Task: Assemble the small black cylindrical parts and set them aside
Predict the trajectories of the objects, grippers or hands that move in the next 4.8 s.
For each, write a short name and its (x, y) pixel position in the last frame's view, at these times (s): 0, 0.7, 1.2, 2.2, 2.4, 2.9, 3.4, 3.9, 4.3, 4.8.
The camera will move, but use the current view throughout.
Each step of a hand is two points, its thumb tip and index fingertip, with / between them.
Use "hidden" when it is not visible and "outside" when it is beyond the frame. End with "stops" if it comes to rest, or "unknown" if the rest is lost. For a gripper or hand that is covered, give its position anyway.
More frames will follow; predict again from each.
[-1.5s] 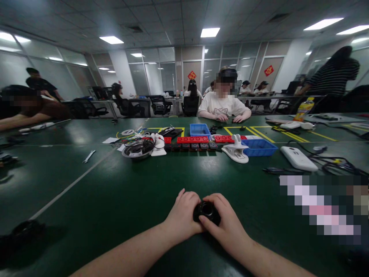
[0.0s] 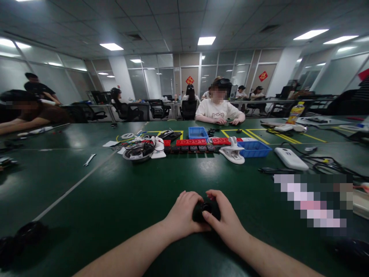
black cylindrical part: (206, 212) (201, 215) (208, 212) (202, 217) (206, 219) (207, 215) (202, 218) (209, 218) (207, 217) (202, 222)
left hand: (209, 229)/(204, 207) (207, 230)/(207, 210) (215, 237)/(206, 198) (206, 233)/(208, 215) (210, 240)/(211, 203) (215, 234)/(205, 209) (207, 237)/(210, 217) (218, 246)/(208, 204) (210, 232)/(204, 212) (208, 239)/(210, 216)
right hand: (204, 210)/(207, 195) (214, 224)/(203, 231) (205, 214)/(205, 196) (214, 226)/(205, 232) (210, 223)/(201, 210) (201, 216)/(204, 208) (212, 221)/(199, 225) (207, 221)/(204, 207) (205, 220)/(202, 210) (214, 231)/(200, 236)

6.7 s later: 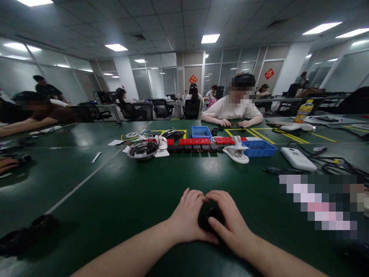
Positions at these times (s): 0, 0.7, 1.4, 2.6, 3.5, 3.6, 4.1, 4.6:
black cylindrical part: (210, 216) (209, 218) (210, 217) (205, 224) (211, 218) (211, 218) (206, 224) (210, 222)
left hand: (217, 241)/(211, 203) (212, 234)/(211, 213) (215, 238)/(211, 204) (212, 242)/(216, 215) (218, 243)/(212, 212) (216, 239)/(210, 215) (210, 241)/(215, 221) (218, 248)/(212, 210)
right hand: (209, 220)/(206, 201) (210, 219)/(203, 214) (210, 225)/(204, 208) (217, 232)/(206, 237) (202, 223)/(209, 211) (203, 222)/(209, 213) (213, 229)/(204, 228) (210, 217)/(212, 193)

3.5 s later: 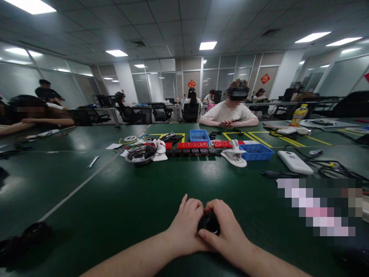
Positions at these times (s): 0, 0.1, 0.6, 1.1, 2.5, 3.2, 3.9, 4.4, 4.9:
black cylindrical part: (209, 224) (208, 224) (203, 230) (207, 228) (209, 222) (209, 226) (203, 230) (208, 226) (208, 225)
left hand: (215, 250)/(209, 217) (213, 246)/(207, 221) (208, 248)/(212, 226) (216, 255)/(209, 216) (215, 252)/(209, 200) (214, 254)/(207, 217) (204, 248)/(213, 229) (216, 258)/(207, 213) (212, 245)/(207, 220)
right hand: (199, 229)/(206, 217) (200, 228)/(206, 218) (210, 235)/(201, 235) (207, 223)/(209, 198) (207, 218)/(206, 198) (203, 222)/(209, 208) (213, 233)/(198, 235) (202, 231)/(205, 212) (201, 225)/(205, 218)

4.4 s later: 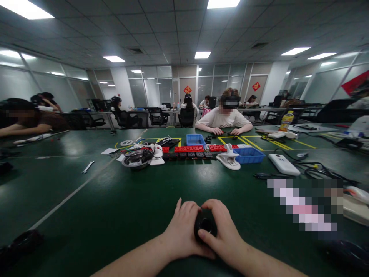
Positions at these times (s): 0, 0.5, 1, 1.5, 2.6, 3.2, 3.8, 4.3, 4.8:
left hand: (213, 257)/(204, 214) (209, 245)/(204, 221) (202, 249)/(208, 227) (206, 256)/(212, 214) (203, 245)/(207, 226) (213, 251)/(204, 219) (201, 249)/(207, 228) (212, 256)/(208, 213) (209, 249)/(206, 223)
right hand: (199, 230)/(202, 212) (198, 226)/(202, 219) (207, 234)/(194, 231) (205, 239)/(194, 226) (208, 230)/(196, 234) (197, 230)/(202, 216) (205, 234)/(196, 230) (199, 240)/(198, 218) (199, 229)/(201, 222)

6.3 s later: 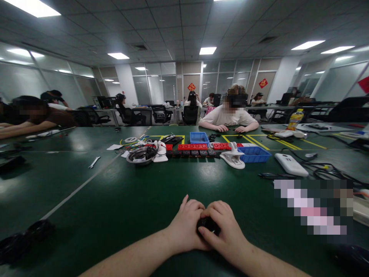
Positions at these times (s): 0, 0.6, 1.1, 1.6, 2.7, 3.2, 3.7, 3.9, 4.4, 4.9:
black cylindrical part: (208, 225) (203, 230) (208, 226) (204, 227) (205, 224) (200, 226) (207, 224) (207, 223) (205, 226) (206, 233)
left hand: (212, 249)/(211, 221) (208, 253)/(214, 218) (214, 253)/(207, 221) (204, 246)/(209, 225) (205, 243)/(209, 218) (204, 247)/(211, 224) (212, 253)/(208, 214) (212, 244)/(206, 219) (204, 245)/(207, 226) (209, 257)/(217, 217)
right hand: (202, 226)/(202, 220) (212, 247)/(199, 250) (200, 228)/(206, 221) (209, 232)/(199, 228) (205, 227)/(200, 218) (213, 249)/(205, 259) (200, 229)/(203, 214) (200, 225)/(205, 219) (210, 230)/(201, 225) (212, 243)/(203, 236)

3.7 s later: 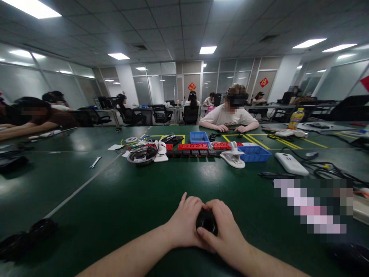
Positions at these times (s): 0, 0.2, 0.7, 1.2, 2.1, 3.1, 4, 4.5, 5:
black cylindrical part: (206, 222) (207, 222) (204, 225) (205, 231) (205, 228) (208, 225) (203, 229) (207, 225) (205, 224)
left hand: (212, 250)/(208, 213) (211, 242)/(206, 218) (204, 243)/(207, 224) (209, 254)/(216, 216) (205, 248)/(212, 223) (215, 258)/(207, 219) (209, 257)/(216, 218) (212, 255)/(211, 216) (207, 244)/(209, 221)
right hand: (200, 227)/(203, 213) (200, 224)/(205, 218) (209, 228)/(200, 223) (211, 241)/(202, 233) (206, 233)/(201, 227) (199, 230)/(206, 220) (213, 249)/(205, 254) (203, 226)/(205, 216) (204, 223)/(203, 220)

